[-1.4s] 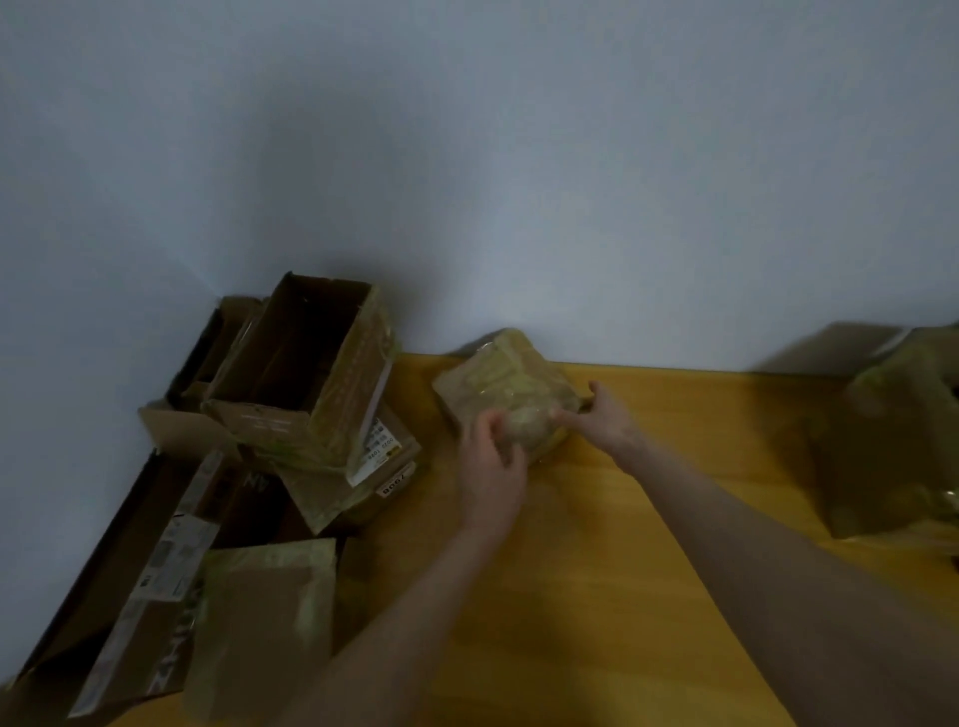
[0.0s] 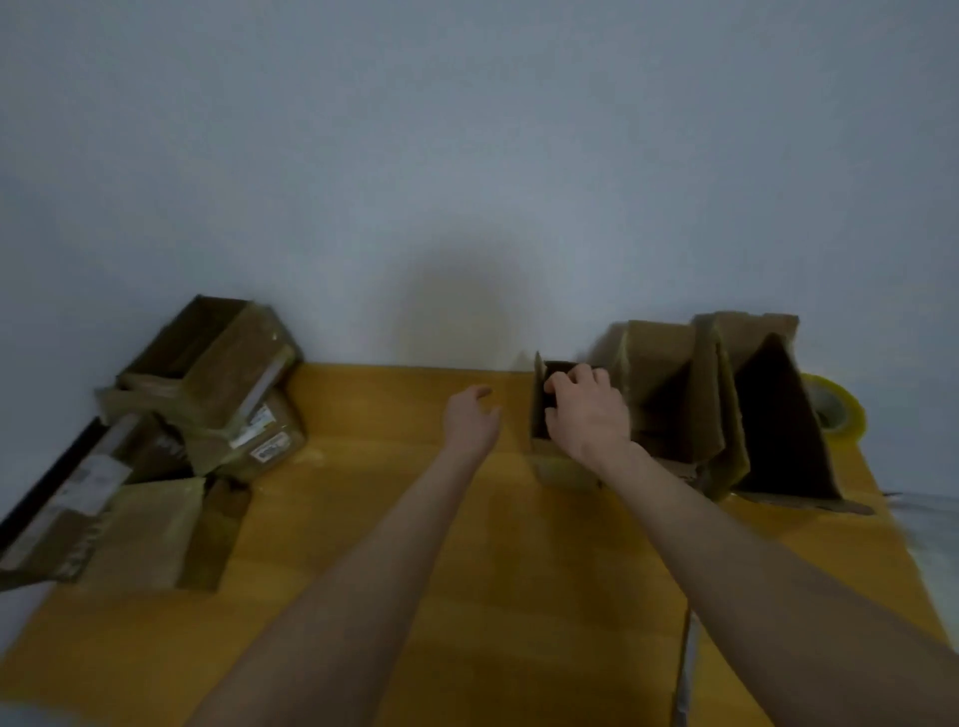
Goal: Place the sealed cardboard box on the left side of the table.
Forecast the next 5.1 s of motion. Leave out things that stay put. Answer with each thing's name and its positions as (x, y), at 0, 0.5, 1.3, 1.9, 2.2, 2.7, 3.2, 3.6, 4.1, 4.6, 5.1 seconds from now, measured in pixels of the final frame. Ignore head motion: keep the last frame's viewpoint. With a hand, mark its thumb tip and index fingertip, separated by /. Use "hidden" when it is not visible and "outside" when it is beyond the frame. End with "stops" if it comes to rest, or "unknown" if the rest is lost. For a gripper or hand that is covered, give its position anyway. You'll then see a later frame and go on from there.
open cardboard box with white print: (210, 364) (203, 351) (379, 357) (456, 401) stops
narrow cardboard box with shipping label and QR sticker: (252, 439) (252, 439) (252, 439) (238, 419) (258, 420) (370, 375) (392, 389) (392, 389) (392, 389) (392, 389) (337, 397)
small plain cardboard box with taped edges: (162, 532) (162, 532) (162, 532) (162, 532) (162, 532) (162, 532) (154, 531) (198, 448) (286, 397) (282, 392) (266, 391)
long open cardboard box with white label: (78, 495) (78, 495) (78, 495) (78, 495) (78, 495) (78, 495) (78, 495) (78, 495) (77, 482) (149, 436) (145, 443)
left hand: (496, 406)/(484, 386) (212, 351)/(186, 323) (308, 354)/(312, 363) (226, 415)/(193, 402) (221, 433)/(218, 426) (301, 375)/(315, 353) (122, 532)/(78, 527) (164, 491)/(144, 476) (118, 472)/(112, 484) (233, 412)/(223, 389) (286, 393)/(282, 364)
right hand: (552, 402)/(552, 377) (275, 367)/(319, 345) (389, 376)/(402, 367) (289, 406)/(315, 389) (227, 448)/(279, 413) (362, 388)/(370, 402) (170, 495)/(233, 464) (220, 437)/(220, 433) (281, 417)/(288, 394) (298, 402)/(296, 379) (335, 381)/(349, 353)

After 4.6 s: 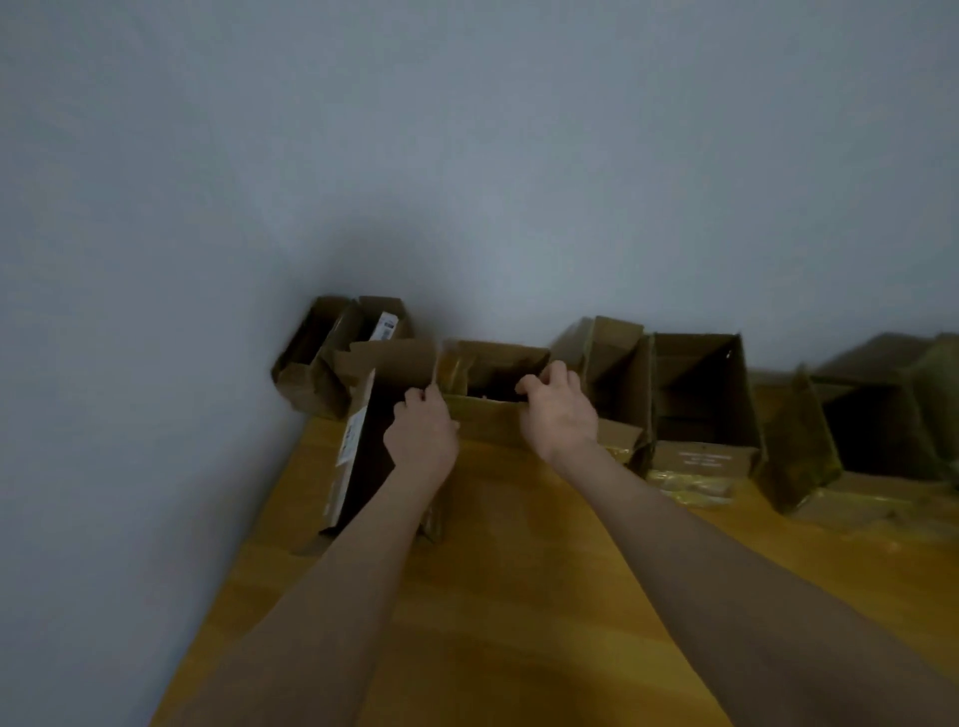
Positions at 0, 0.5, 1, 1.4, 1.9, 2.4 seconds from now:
narrow cardboard box with shipping label and QR sticker: (614, 390) (626, 411) (641, 395) (641, 395) (652, 423) (679, 394)
small plain cardboard box with taped edges: (494, 393) (520, 401) (505, 395) (548, 403) (535, 379) (535, 379)
long open cardboard box with white label: (378, 442) (397, 454) (391, 444) (434, 415) (455, 393) (455, 393)
left hand: (454, 415)/(434, 387) (558, 402)/(543, 365) (440, 474)/(432, 472) (476, 439)/(474, 441) (616, 419)/(608, 368) (663, 435)/(661, 387)
right hand: (532, 408)/(522, 379) (630, 391)/(635, 356) (530, 434)/(530, 378) (522, 391)/(523, 408) (597, 417)/(635, 351) (732, 458)/(729, 414)

